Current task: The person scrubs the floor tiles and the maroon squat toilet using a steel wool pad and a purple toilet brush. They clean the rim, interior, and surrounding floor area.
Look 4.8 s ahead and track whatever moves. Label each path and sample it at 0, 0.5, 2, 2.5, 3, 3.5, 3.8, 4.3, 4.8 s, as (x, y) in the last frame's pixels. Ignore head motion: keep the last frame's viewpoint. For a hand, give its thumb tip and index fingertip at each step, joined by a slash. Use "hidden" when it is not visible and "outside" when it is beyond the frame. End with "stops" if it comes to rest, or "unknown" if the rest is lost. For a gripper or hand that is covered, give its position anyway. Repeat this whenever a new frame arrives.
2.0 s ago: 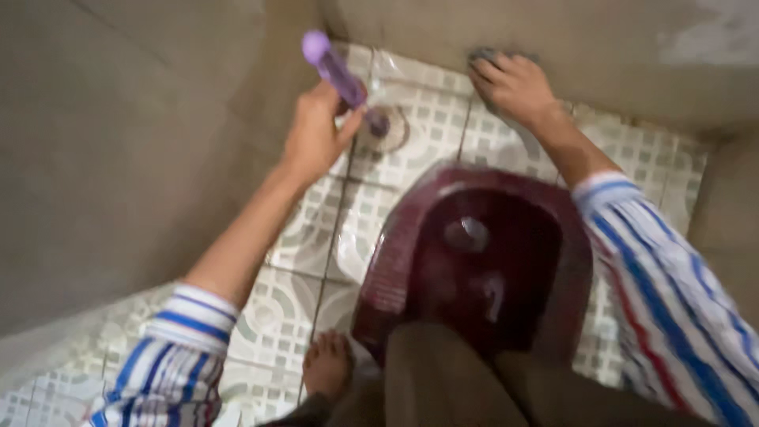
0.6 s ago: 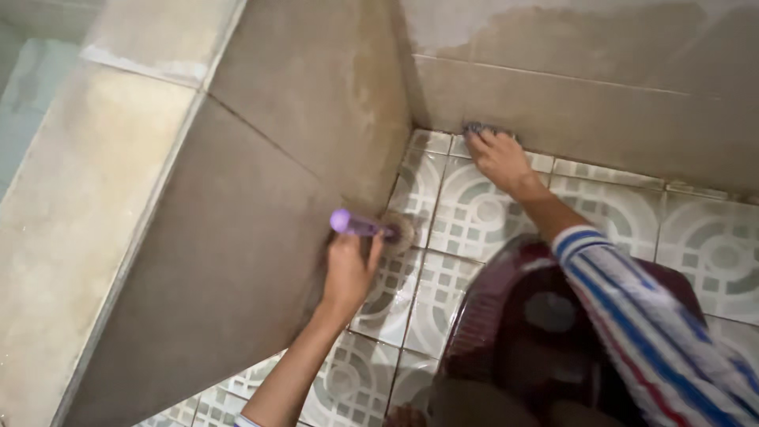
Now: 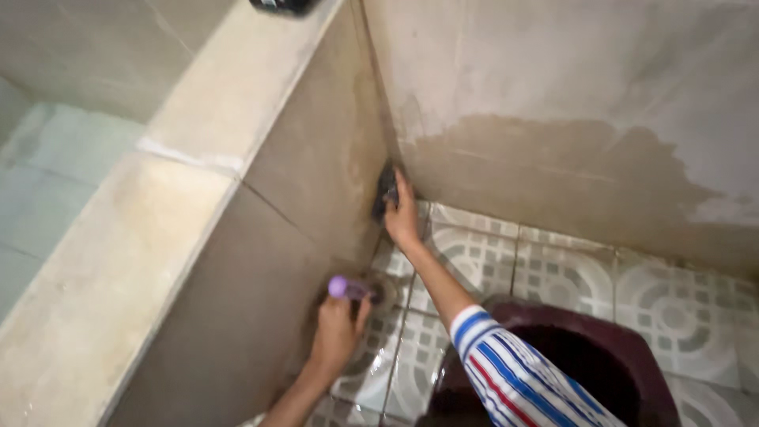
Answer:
purple toilet brush: (357, 289) (370, 309) (346, 323) (330, 317) (334, 312) (335, 308) (328, 299) (343, 296) (362, 279)
dark steel wool pad: (385, 192) (379, 201) (384, 265) (543, 189) (640, 204) outside outside (668, 218) outside
left hand: (367, 300)/(364, 292) (371, 318)/(370, 307) (358, 328)/(355, 316) (352, 320)/(344, 312) (352, 317)/(341, 311) (352, 313)/(342, 309) (348, 307)/(337, 304) (358, 303)/(347, 295) (377, 289)/(368, 281)
right hand: (391, 211)/(396, 180) (381, 218)/(393, 192) (392, 273)/(388, 247) (548, 213)/(530, 192) (631, 225)/(636, 196) outside (758, 269)/outside (680, 238)/(708, 214) outside

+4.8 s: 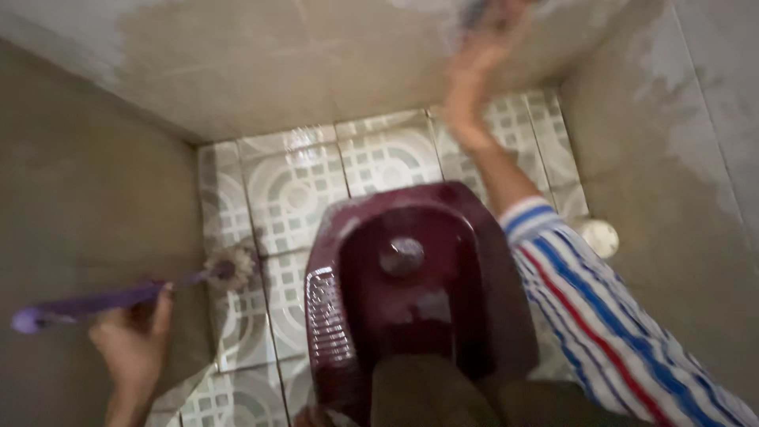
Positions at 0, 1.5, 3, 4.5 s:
purple toilet brush: (142, 294) (149, 289) (152, 296) (151, 313)
dark steel wool pad: (484, 14) (451, 49) (420, 72) (486, 60)
left hand: (168, 293)/(156, 290) (176, 289)/(161, 293) (178, 292)/(165, 291) (179, 306)/(168, 313)
right hand: (498, 40)/(523, 16) (462, 72)/(461, 40) (419, 98)/(403, 68) (491, 63)/(490, 57)

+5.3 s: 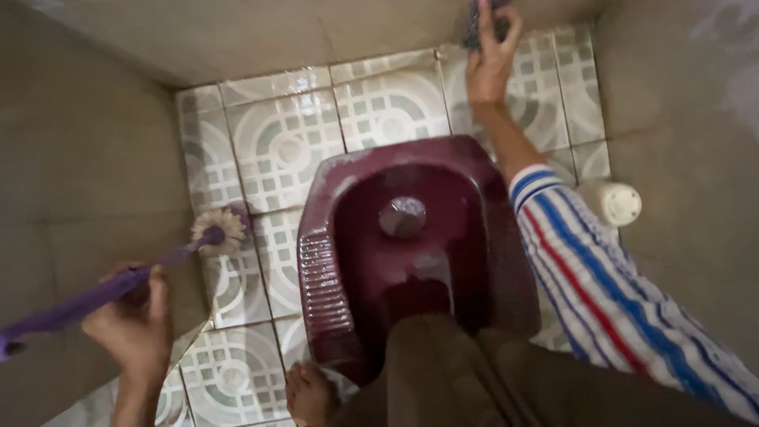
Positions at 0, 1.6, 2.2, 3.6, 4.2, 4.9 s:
purple toilet brush: (128, 280) (124, 275) (137, 270) (157, 266) (149, 310) (142, 319)
dark steel wool pad: (486, 23) (466, 57) (527, 51) hidden hidden (612, 289)
left hand: (157, 271)/(144, 275) (149, 276)/(142, 282) (159, 268)/(152, 272) (165, 266)/(157, 265) (176, 308)/(165, 309) (173, 316)/(163, 313)
right hand: (483, 54)/(495, 0) (471, 69)/(466, 61) (520, 80)/(522, 54) unknown

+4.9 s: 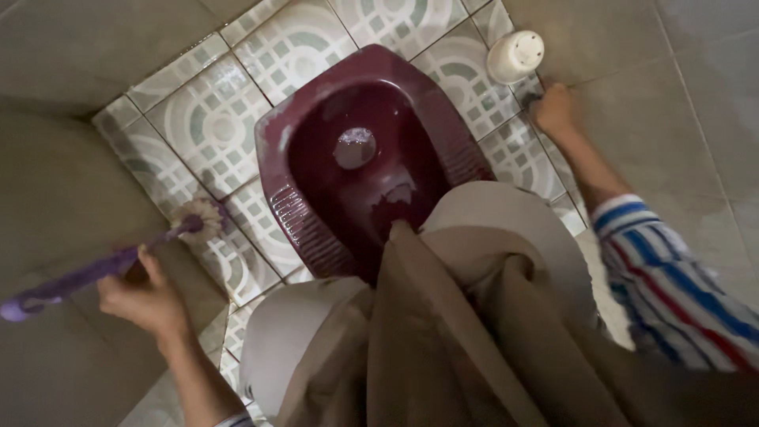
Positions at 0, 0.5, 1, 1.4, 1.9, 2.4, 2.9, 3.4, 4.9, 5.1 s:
purple toilet brush: (119, 261) (120, 272) (126, 274) (125, 267) (131, 267) (121, 264) (171, 166) (173, 161) (172, 166) (176, 171)
dark steel wool pad: (537, 109) (536, 65) outside (553, 80) outside (558, 75) (557, 70) outside (595, 122) outside
left hand: (146, 253)/(136, 253) (146, 258)/(138, 259) (141, 265)/(138, 270) (151, 256)/(143, 260) (155, 255)/(149, 263) (147, 252)/(138, 261) (185, 179)/(172, 173) (192, 168)/(178, 168) (193, 170)/(183, 163) (196, 176)/(183, 171)
right hand: (536, 100)/(538, 88) (520, 91)/(520, 86) (512, 4)/outside (566, 107)/(557, 99) outside (567, 105)/(563, 97) (564, 107)/(561, 96) outside (591, 138)/(591, 131) (572, 24)/(571, 8)

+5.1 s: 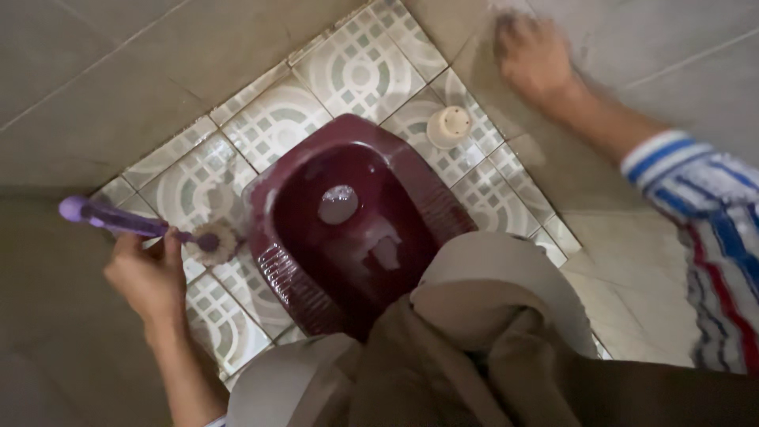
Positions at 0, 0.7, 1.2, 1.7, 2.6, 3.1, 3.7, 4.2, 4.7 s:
purple toilet brush: (149, 228) (144, 222) (149, 220) (157, 219) (149, 212) (151, 204) (140, 211) (149, 209) (146, 210)
dark steel wool pad: (506, 26) (500, 22) (521, 120) (487, 129) (482, 124) stops
white perforated plastic container: (448, 126) (448, 126) (448, 126) (448, 126) (397, 72) (324, 83) (301, 94) (301, 94) (354, 69)
left hand: (169, 231)/(157, 227) (170, 226)/(156, 221) (173, 223)/(158, 217) (176, 221)/(163, 219) (170, 217)/(158, 212) (171, 210)/(157, 205) (165, 214)/(152, 209) stops
right hand: (515, 75)/(512, 62) (509, 61)/(502, 45) (529, 144)/(525, 135) (483, 140)/(483, 120) (400, 89)/(405, 53) (322, 95)/(335, 83) (407, 93)/(419, 60) (344, 118)/(345, 70) (356, 72)/(375, 39)

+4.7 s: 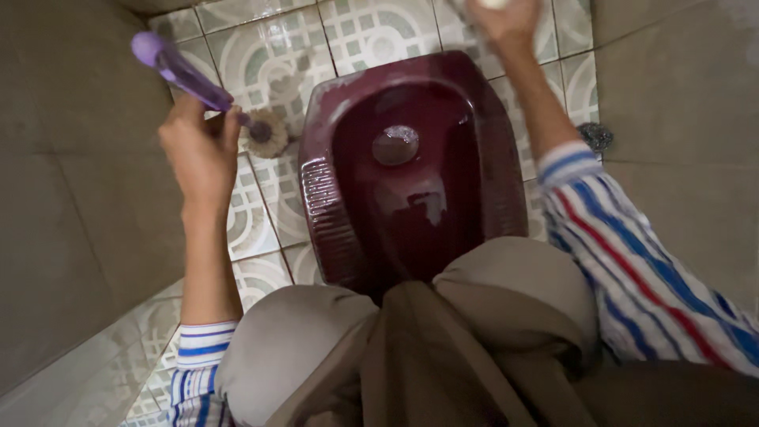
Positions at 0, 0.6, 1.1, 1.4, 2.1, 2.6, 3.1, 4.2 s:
purple toilet brush: (211, 95) (228, 88) (212, 93) (210, 96) (198, 103) (205, 109) (190, 108) (181, 106)
dark steel wool pad: (594, 138) (594, 138) (594, 138) (594, 138) (592, 106) (505, 65) (532, 33) (540, 22)
white perforated plastic container: (492, 4) (630, 259) (623, 229) (615, 191) (625, 182) hidden hidden hidden
left hand: (235, 110)/(222, 100) (246, 101)/(239, 89) (234, 109)/(228, 99) (234, 113)/(226, 102) (225, 119)/(215, 110) (226, 119)/(215, 106) (221, 116)/(205, 106) (217, 118)/(203, 108)
right hand: (491, 9)/outside (607, 265)/(661, 267) (594, 231)/(642, 240) (587, 198)/(640, 204) (582, 120)/(589, 97) (506, 76)/(503, 52) (533, 51)/(530, 28) (545, 33)/(546, 18)

